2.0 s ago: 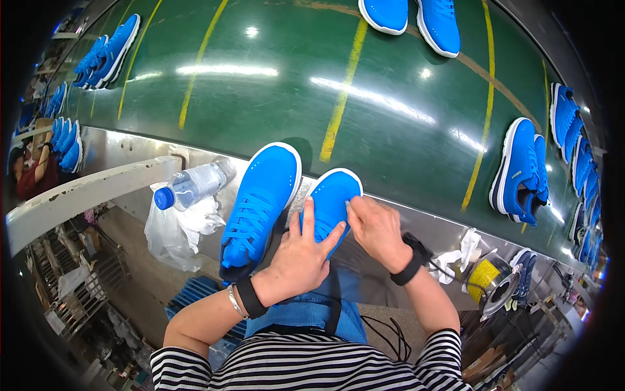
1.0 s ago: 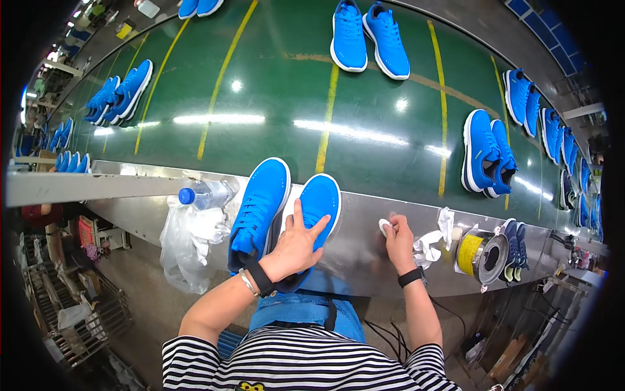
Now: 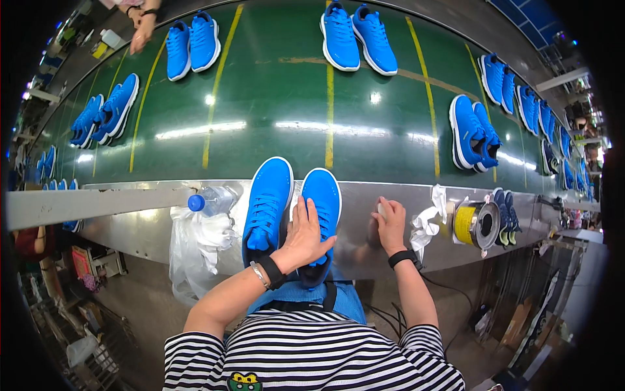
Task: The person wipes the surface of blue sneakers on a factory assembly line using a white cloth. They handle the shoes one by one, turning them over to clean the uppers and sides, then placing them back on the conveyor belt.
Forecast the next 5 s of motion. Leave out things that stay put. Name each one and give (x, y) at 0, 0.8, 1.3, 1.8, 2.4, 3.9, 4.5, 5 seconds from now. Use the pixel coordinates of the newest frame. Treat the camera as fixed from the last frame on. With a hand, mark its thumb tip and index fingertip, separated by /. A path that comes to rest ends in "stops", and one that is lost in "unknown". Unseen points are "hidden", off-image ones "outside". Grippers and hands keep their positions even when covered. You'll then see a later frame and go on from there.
small white oval cleaning pad: (382, 208) (329, 188) (329, 184) (329, 191) (330, 190) (344, 174) (376, 204) (376, 204)
left hand: (330, 239)/(307, 200) (334, 246)/(319, 207) stops
right hand: (376, 213)/(382, 197) (329, 189)/(334, 192) (328, 185)/(333, 188) (328, 188)/(334, 192) (328, 188)/(334, 193) (347, 177)/(347, 176) (331, 211)/(325, 191) (355, 165)/(360, 153)

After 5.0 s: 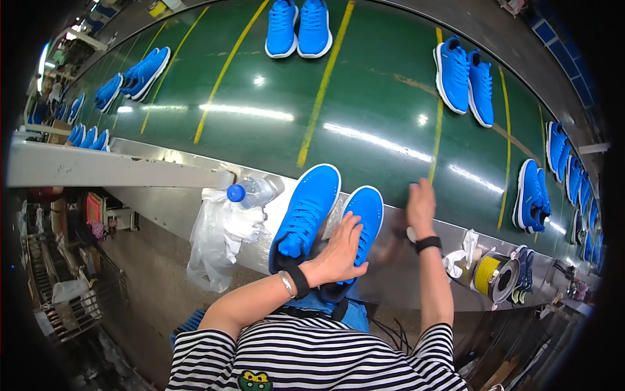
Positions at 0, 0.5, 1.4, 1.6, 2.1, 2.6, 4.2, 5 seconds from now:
blue sneaker with white sole: (306, 215) (303, 219) (311, 217) (312, 214) (316, 208) (319, 220) (311, 201) (316, 209)
blue sneaker with white sole: (356, 237) (351, 241) (366, 231) (368, 229) (380, 231) (363, 233) (380, 224) (379, 233)
left hand: (364, 262)/(359, 225) (281, 256)/(281, 225) (291, 245)/(300, 238) (290, 248)/(298, 241) (290, 251)/(283, 210) (300, 242)/(290, 215) (278, 206)/(294, 202) (280, 214)/(294, 211)
right hand: (402, 189)/(408, 178) (343, 286)/(365, 254) (369, 255)/(359, 247) (370, 255)/(363, 246) (384, 263)/(400, 236) (363, 264)/(391, 243) (396, 245)/(398, 228) (401, 254)/(394, 234)

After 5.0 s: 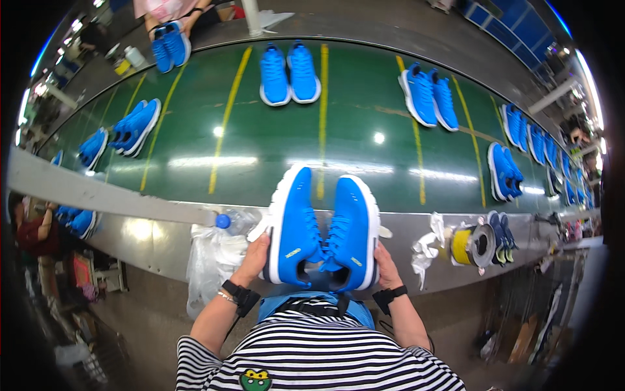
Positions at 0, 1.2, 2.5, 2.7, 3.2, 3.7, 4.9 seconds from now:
blue sneaker with white sole: (294, 227) (292, 227) (296, 230) (296, 243) (297, 247) (300, 245) (306, 239)
blue sneaker with white sole: (352, 235) (353, 229) (341, 231) (347, 246) (348, 254) (337, 245) (369, 236)
left hand: (265, 234)/(276, 232) (262, 227)/(282, 231) (294, 257)/(290, 227) (299, 271)/(287, 223) (299, 273)/(282, 223) (298, 245)/(303, 228) (282, 221)/(300, 221)
right hand: (375, 248)/(366, 235) (380, 236)/(365, 232) (339, 275)/(358, 233) (343, 271)/(368, 234) (342, 272)/(366, 240) (354, 275)/(360, 239) (376, 240)/(360, 231)

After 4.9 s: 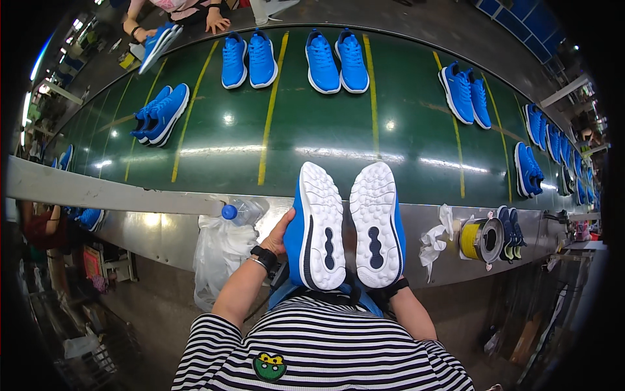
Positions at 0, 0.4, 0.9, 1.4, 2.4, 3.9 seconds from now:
blue sneaker with white sole: (315, 227) (312, 233) (288, 246) (284, 247) (302, 247) (300, 274)
blue sneaker with white sole: (377, 225) (373, 229) (345, 233) stops
crumpled white cloth: (432, 247) (432, 247) (432, 247) (433, 250) (470, 263) (344, 254)
left hand: (293, 208)/(311, 209) (295, 213)/(307, 216) (279, 223)/(283, 226) (272, 225)/(277, 229) (297, 226)/(298, 228) (296, 254)/(303, 258)
right hand: (385, 230)/(369, 220) (385, 229)/(368, 219) (384, 250)/(387, 238) (447, 246)/(450, 247) (486, 244)/(486, 243) (321, 246)/(318, 240)

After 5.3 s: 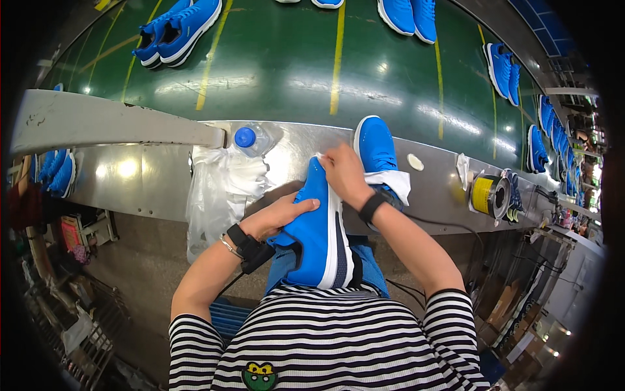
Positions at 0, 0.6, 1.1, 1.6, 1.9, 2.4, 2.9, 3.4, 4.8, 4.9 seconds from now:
blue sneaker with white sole: (316, 227) (316, 200) (328, 196) (324, 174) (331, 174) (354, 160) (374, 138) (450, 82) (503, 111) (503, 111)
blue sneaker with white sole: (377, 159) (377, 159) (377, 159) (377, 159) (377, 159) (393, 179) (416, 166) (483, 91) (516, 122) (516, 122)
crumpled white cloth: (384, 183) (391, 210) (358, 176) (458, 188) stops
blue sneaker with white sole: (159, 34) (159, 34) (159, 34) (159, 34) (159, 34) (159, 34) (159, 34) (159, 34) (409, 56) (403, 99)
blue sneaker with white sole: (188, 30) (188, 30) (188, 30) (188, 30) (188, 30) (188, 30) (188, 30) (188, 30) (433, 85) (435, 130)
left hand: (318, 200)/(320, 199) (316, 198)/(309, 169) (329, 202)/(307, 158) (326, 173)/(293, 146) (331, 179)/(303, 164) (313, 150)/(341, 167) (340, 124)/(374, 141) (291, 60)/(277, 40) (348, 130)/(330, 104) (357, 184)/(344, 157)
right hand: (323, 160)/(328, 162) (399, 214)/(392, 217) (355, 184)/(357, 181) (454, 174)/(460, 167) (385, 236)/(378, 217) (388, 169)/(369, 168) (410, 147)/(390, 142) (463, 112)/(467, 99) (418, 188)/(411, 175) (402, 189)/(400, 174)

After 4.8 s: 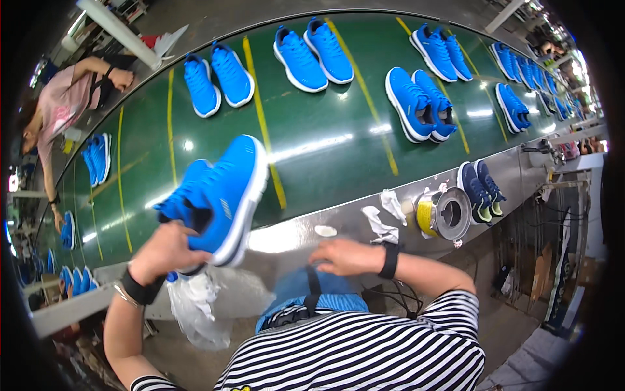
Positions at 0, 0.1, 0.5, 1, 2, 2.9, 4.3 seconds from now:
small white oval cleaning pad: (325, 231) (325, 231) (353, 229) stops
blue sneaker with white sole: (186, 200) (212, 228) (239, 267) (243, 267) (249, 268) (232, 280) (233, 271)
blue sneaker with white sole: (227, 200) (261, 230) (283, 253) (292, 252) (312, 250) (311, 250) (311, 232)
left hand: (206, 260)/(195, 241) (237, 292)/(225, 272) (286, 311)/(276, 297) (246, 287)/(242, 271) (250, 285)/(251, 271) (233, 301)/(220, 278) (213, 260)/(233, 256)
right hand: (320, 264)/(310, 253) (317, 263)/(309, 250) (346, 241)/(344, 227) (305, 265)/(306, 248) (320, 273)/(315, 255) (326, 283)/(327, 251) (318, 236)/(314, 229)

